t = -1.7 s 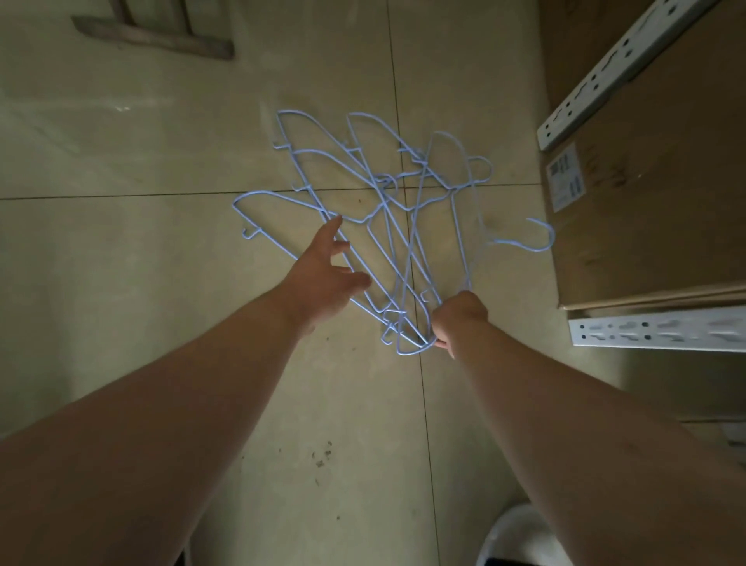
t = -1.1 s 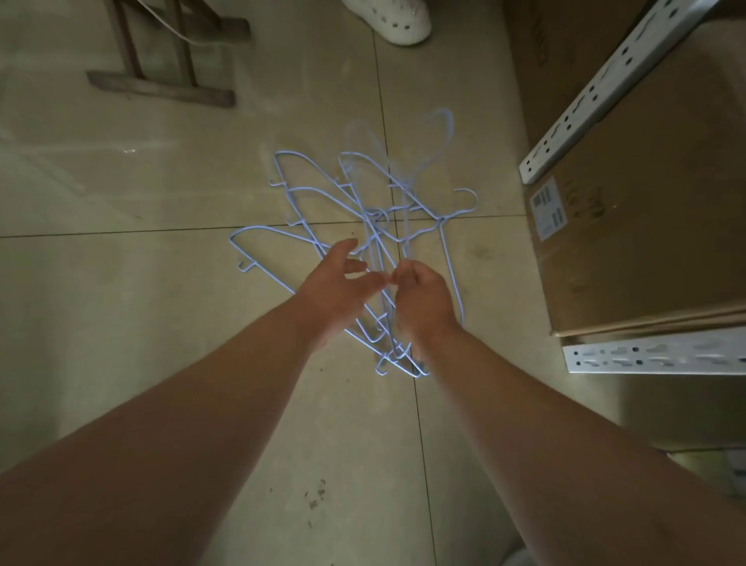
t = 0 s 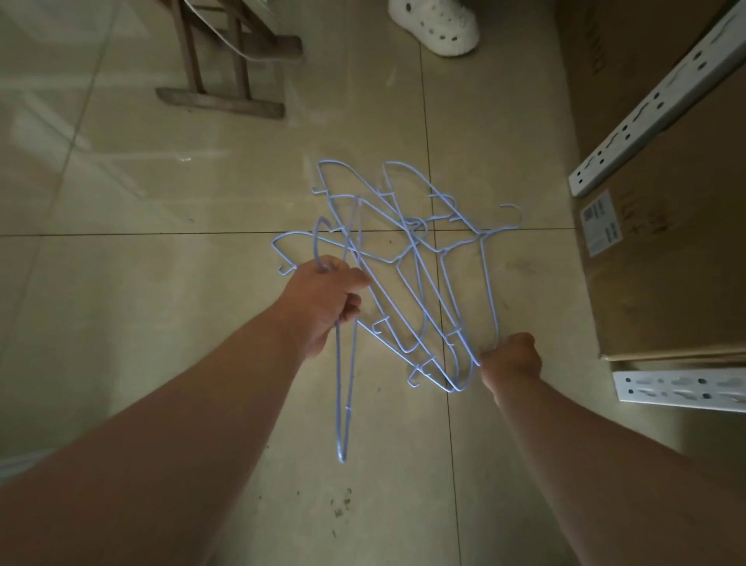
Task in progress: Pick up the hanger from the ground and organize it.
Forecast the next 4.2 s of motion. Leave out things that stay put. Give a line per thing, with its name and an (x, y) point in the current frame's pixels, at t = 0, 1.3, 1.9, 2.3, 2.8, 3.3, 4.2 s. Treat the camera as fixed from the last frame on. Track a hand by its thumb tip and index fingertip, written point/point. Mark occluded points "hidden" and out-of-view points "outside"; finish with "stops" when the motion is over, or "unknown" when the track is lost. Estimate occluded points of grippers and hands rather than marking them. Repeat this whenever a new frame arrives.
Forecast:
bunch of blue hangers: (347, 327) (322, 288) (332, 296) (320, 299) (319, 304) (320, 279) (327, 308)
blue hanger: (450, 257) (336, 292) hidden hidden hidden hidden hidden
blue hanger: (408, 280) (408, 280) (408, 280) (385, 262) (377, 260) (347, 272) hidden
left hand: (370, 282)/(347, 279) (334, 239)/(322, 208) (342, 239)/(342, 232) (324, 242)/(318, 231) (326, 250)/(316, 227) (336, 243)/(309, 191) (329, 271)/(327, 255)
right hand: (492, 358)/(507, 346) (372, 384)/(356, 367) (358, 351)/(356, 359) (440, 350)/(445, 340) (431, 347)/(422, 341) (391, 364)/(386, 362) (347, 382)/(348, 371)

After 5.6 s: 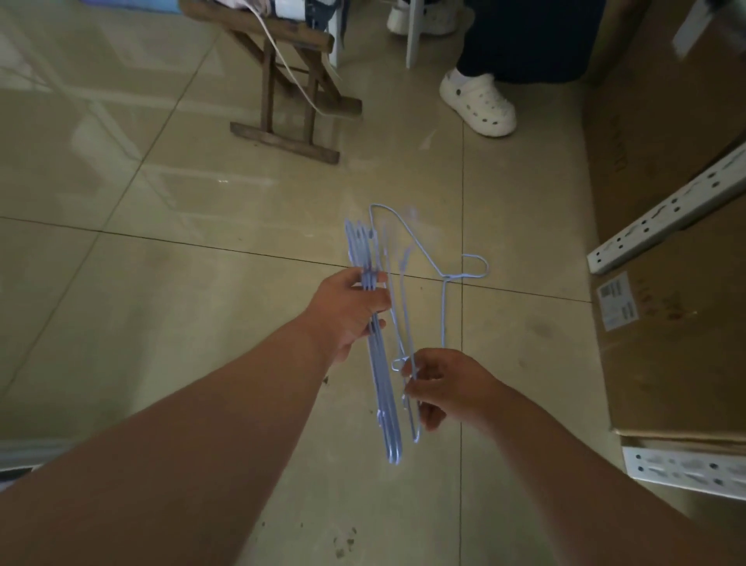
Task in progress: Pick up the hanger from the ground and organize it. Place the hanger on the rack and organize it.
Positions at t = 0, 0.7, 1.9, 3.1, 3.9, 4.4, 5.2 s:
bunch of blue hangers: (377, 341) (382, 338) (356, 342) (360, 342) (492, 235) hidden hidden
blue hanger: (417, 294) (417, 294) (427, 329) hidden hidden hidden hidden
left hand: (392, 303)/(389, 283) (388, 303)/(388, 295) (361, 300)/(355, 292) (372, 298)/(374, 292) (535, 215)/(536, 199) unknown
right hand: (416, 392)/(409, 385) (386, 394)/(386, 397) (473, 422)/(483, 405) (377, 414)/(380, 406) (456, 340)/(431, 329) unknown

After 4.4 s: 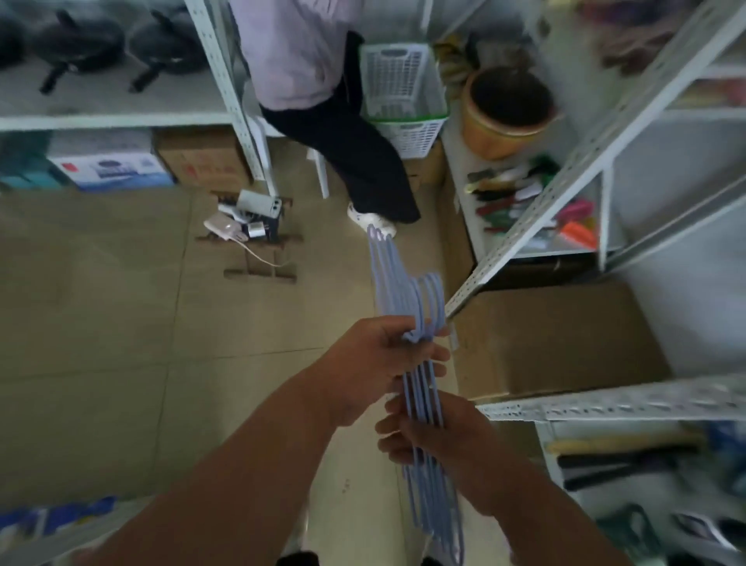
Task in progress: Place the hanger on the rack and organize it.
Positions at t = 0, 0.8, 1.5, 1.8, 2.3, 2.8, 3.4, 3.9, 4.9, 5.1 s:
bunch of blue hangers: (420, 385) hidden hidden hidden outside outside hidden outside outside outside

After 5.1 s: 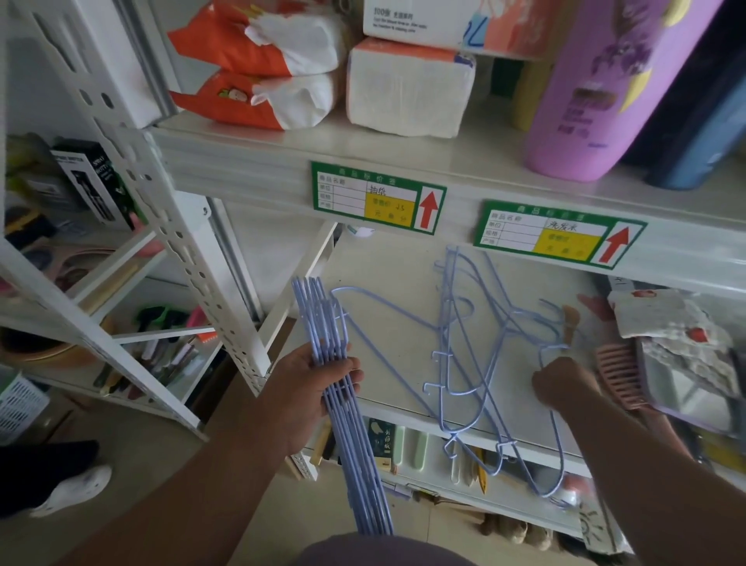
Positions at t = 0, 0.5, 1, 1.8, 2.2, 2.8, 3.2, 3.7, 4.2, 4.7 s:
blue hanger: (519, 371) (442, 363) (356, 393) hidden hidden hidden hidden hidden hidden hidden
blue hanger: (472, 336) (472, 336) (472, 336) (472, 336) (472, 336) (476, 341) (466, 335) (388, 349) (368, 353) hidden
left hand: (347, 364)/(350, 349) (353, 363)/(351, 343) (354, 355)/(354, 332) (356, 367)/(366, 354) (356, 366)/(365, 352) (352, 369)/(357, 356) (352, 368)/(357, 353) (353, 362)/(361, 351) (352, 360)/(356, 337) (346, 354)/(350, 335)
right hand: (548, 372)/(543, 382) (449, 334)/(450, 328) (366, 394)/(363, 385) (343, 430)/(339, 427) (347, 427)/(350, 432) (493, 364)/(501, 375) (487, 348)/(486, 354) (402, 405)/(407, 411) (394, 418)/(402, 422) (379, 455)/(385, 448)

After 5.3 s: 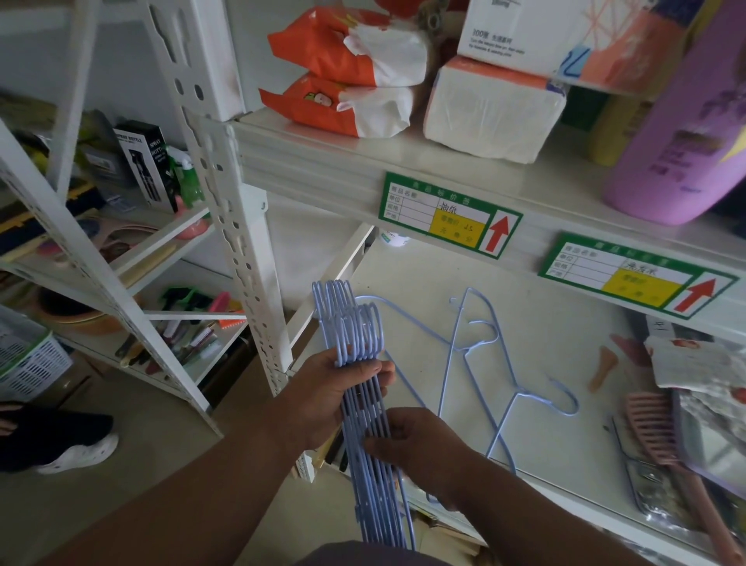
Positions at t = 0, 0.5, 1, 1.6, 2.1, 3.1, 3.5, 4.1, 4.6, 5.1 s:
bunch of blue hangers: (365, 413) (362, 416) (363, 424) (364, 422) (361, 421) (364, 423) (366, 423) (367, 424) (367, 424) (398, 416)
blue hanger: (477, 391) (475, 394) (473, 382) (392, 423) hidden hidden hidden hidden hidden hidden
blue hanger: (443, 380) (443, 380) (443, 380) (443, 380) (443, 380) (446, 387) (455, 391) (399, 414) hidden hidden
left hand: (374, 366)/(382, 354) (373, 372)/(380, 360) (375, 376)/(383, 361) (388, 371)/(387, 364) (375, 375)/(386, 370) (380, 384)/(391, 370) (382, 384)/(390, 368) (379, 374)/(388, 350) (395, 399)/(399, 379) (413, 347)/(419, 349)
right hand: (365, 443)/(363, 439) (495, 413)/(516, 429) (502, 392)/(501, 395) (403, 438)/(404, 436) (377, 401)/(367, 424) (489, 402)/(496, 386) (484, 403)/(492, 408) (393, 404)/(389, 422) (377, 426)/(373, 435) (384, 403)/(401, 397)

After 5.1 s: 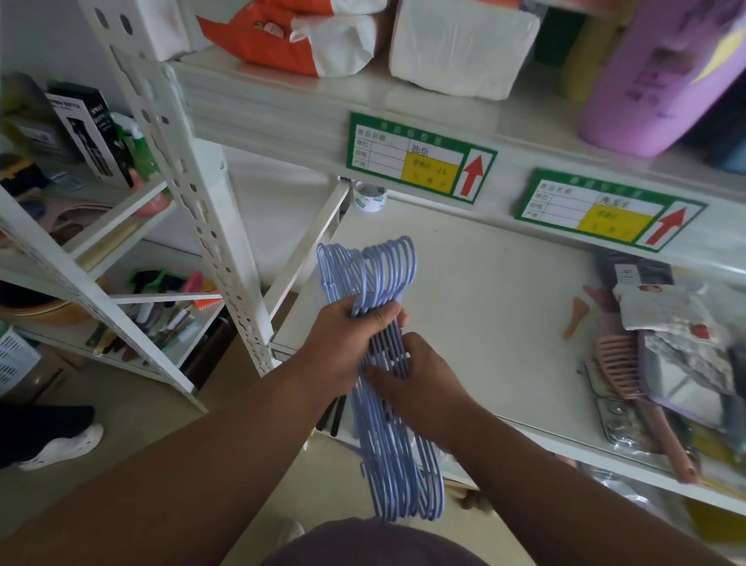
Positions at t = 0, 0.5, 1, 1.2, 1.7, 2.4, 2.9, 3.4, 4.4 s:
bunch of blue hangers: (382, 376) (430, 313) (429, 307) (449, 309) (454, 315) (444, 324) (442, 323) (440, 323) (450, 324)
left hand: (394, 308)/(400, 309) (438, 266)/(446, 266) (445, 258)/(457, 261) (460, 291)/(465, 270) (360, 298)/(378, 287) (368, 292)/(373, 296) (375, 298)/(373, 292) (363, 297)/(351, 297) (386, 296)/(391, 290)
right hand: (368, 364)/(385, 357) (437, 329)/(466, 276) (478, 306)/(473, 300) (492, 305)/(486, 298) (512, 321)/(492, 307) (488, 318)/(480, 316) (486, 320)/(488, 315) (485, 309)/(485, 311) (503, 324)/(497, 315)

